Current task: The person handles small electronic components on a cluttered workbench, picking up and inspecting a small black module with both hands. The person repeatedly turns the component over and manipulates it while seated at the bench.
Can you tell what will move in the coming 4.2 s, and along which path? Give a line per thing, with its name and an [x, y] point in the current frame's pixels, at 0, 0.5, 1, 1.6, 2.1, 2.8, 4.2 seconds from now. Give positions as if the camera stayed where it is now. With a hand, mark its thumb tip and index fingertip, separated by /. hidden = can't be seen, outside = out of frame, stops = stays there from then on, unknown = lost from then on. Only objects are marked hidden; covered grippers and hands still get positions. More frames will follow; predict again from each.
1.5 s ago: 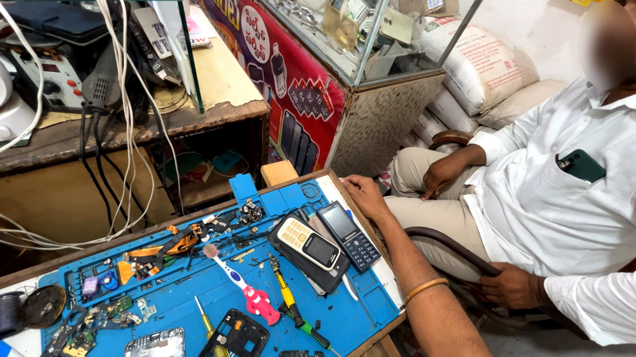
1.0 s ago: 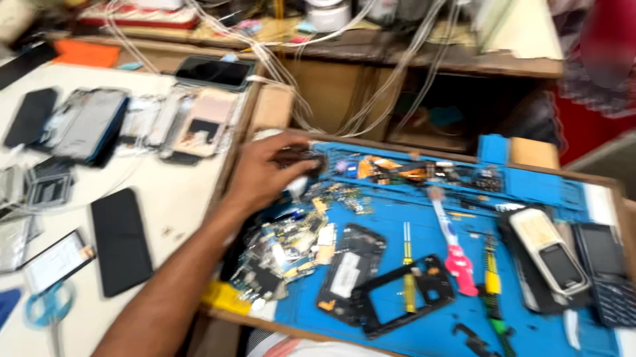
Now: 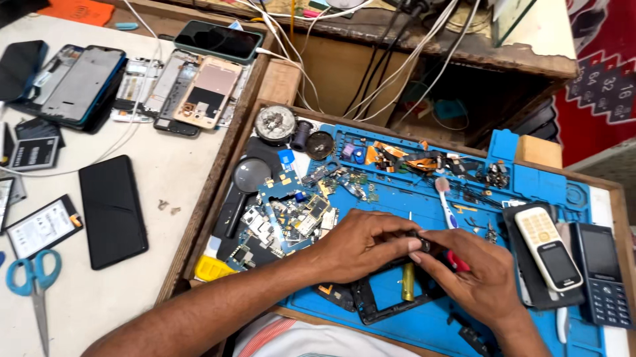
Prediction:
small black module with metal face: [423, 244] [443, 231] [429, 239] [443, 228] [445, 231] hidden [450, 247]
small flat black component with gold contacts: hidden hidden hidden [424, 228] [418, 238] hidden [408, 231]
left hand: [409, 245]/[417, 236] [407, 231]/[422, 227] [419, 239]/[427, 234] [414, 235]/[427, 229] [411, 242]/[416, 232] [421, 258]/[424, 252] [402, 218]/[418, 217]
right hand: [419, 258]/[427, 235] [446, 247]/[453, 221] [433, 255]/[440, 232] [460, 234]/[453, 221] [452, 243]/[455, 223] [439, 254]/[438, 243] [437, 253]/[439, 234]

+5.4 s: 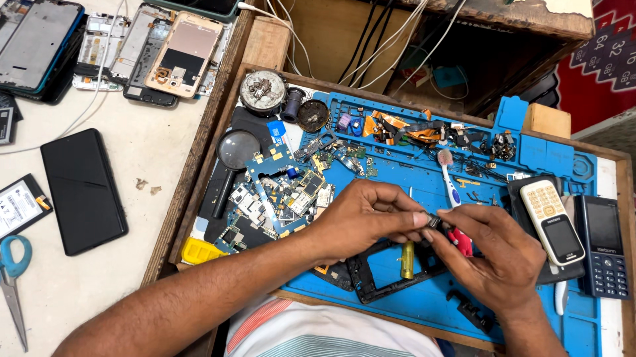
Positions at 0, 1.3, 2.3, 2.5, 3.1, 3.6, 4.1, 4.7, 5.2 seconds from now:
small black module with metal face: [435, 223] hidden [424, 228] [425, 227] [429, 224] [432, 222] hidden hidden [483, 241]
small flat black component with gold contacts: hidden hidden hidden hidden hidden hidden [432, 222] [432, 218] [422, 210]
left hand: [420, 218]/[426, 219] [421, 227]/[432, 214] [413, 222]/[421, 224] [403, 213]/[414, 211] [416, 242]/[428, 240] [419, 223]/[424, 216] [418, 221]/[428, 213] [416, 218]/[426, 210] [407, 211]/[416, 203]
right hand: [430, 233]/[446, 211] [451, 225]/[432, 220] [432, 226]/[429, 226] [446, 219]/[443, 215] [432, 231]/[414, 227] [447, 222]/[437, 220] [435, 236]/[443, 213] [449, 230]/[449, 204] [476, 216]/[468, 191]

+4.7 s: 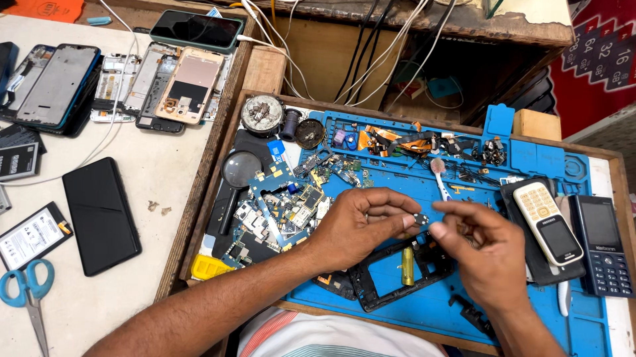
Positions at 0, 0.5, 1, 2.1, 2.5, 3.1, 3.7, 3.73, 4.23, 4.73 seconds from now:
small black module with metal face: hidden [475, 240] hidden [506, 226] [495, 224] hidden hidden hidden hidden hidden
small flat black component with gold contacts: [421, 219] [413, 212] [418, 216] [412, 217] [402, 217] hidden hidden hidden hidden hidden
left hand: [406, 219]/[416, 212] [398, 213]/[407, 206] [404, 218]/[412, 211] [401, 218]/[407, 209] [397, 227]/[401, 213] [346, 211]/[349, 199] [372, 245]/[370, 226] [375, 246]/[375, 227] [374, 235]/[372, 227] [367, 217]/[362, 215]
right hand: [440, 230]/[439, 205] [467, 216]/[458, 192] [453, 218]/[449, 197] [596, 178]/[512, 155] [610, 196]/[510, 159] [459, 222]/[471, 178] [405, 237]/[396, 196] [400, 241]/[393, 197] [392, 240]/[378, 211] unknown

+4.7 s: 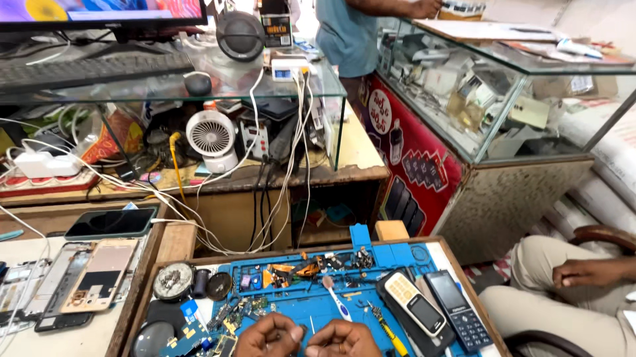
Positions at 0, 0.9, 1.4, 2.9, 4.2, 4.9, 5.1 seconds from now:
small black module with metal face: hidden hidden [325, 319] [362, 291] hidden hidden hidden
left hand: [298, 333]/[294, 333] [304, 310]/[314, 304] [314, 321]/[319, 293] [292, 298]/[298, 306] [294, 351]/[301, 341] [268, 337]/[273, 338] [270, 336]/[271, 341]

